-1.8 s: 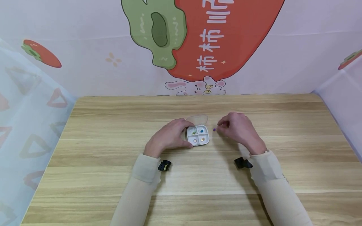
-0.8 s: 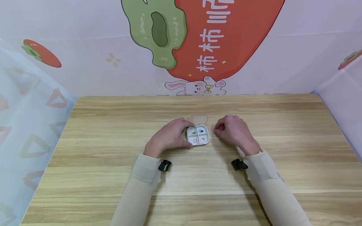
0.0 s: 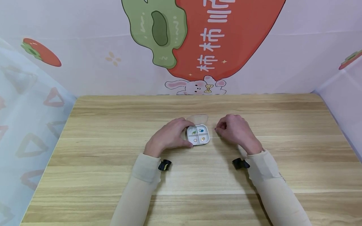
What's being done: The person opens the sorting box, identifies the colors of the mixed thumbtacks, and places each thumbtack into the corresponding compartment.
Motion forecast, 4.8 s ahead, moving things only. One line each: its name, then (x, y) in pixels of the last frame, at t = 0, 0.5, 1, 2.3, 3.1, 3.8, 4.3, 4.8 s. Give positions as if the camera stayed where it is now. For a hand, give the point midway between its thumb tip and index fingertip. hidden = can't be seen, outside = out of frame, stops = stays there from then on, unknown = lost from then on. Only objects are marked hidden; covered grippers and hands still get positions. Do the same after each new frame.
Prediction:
purple thumbtack: (215, 129) (213, 124) (211, 123) (210, 124) (205, 130) (201, 132) (200, 132) (198, 132)
right hand: (215, 130) (213, 126) (211, 124) (211, 124) (206, 129) (201, 133) (199, 133) (197, 134)

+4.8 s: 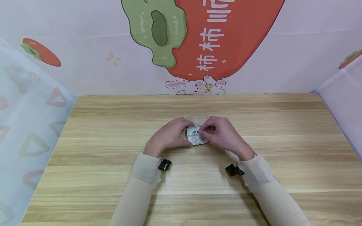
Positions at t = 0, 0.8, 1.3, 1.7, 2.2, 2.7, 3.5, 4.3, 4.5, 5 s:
purple thumbtack: (198, 132) (195, 136) (194, 138) hidden hidden hidden (194, 140) stops
right hand: (197, 134) (194, 138) (193, 140) (193, 140) (193, 140) (192, 140) (203, 132) (212, 126) stops

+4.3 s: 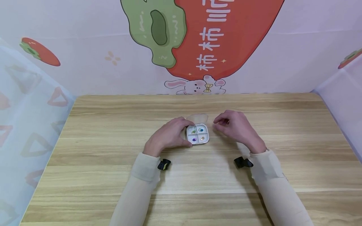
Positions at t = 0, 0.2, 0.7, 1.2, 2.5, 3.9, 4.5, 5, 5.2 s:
left hand: (191, 136) (190, 136) (187, 136) (182, 136) (187, 137) stops
right hand: (212, 126) (213, 126) (214, 126) (212, 125) (203, 120) (201, 136) stops

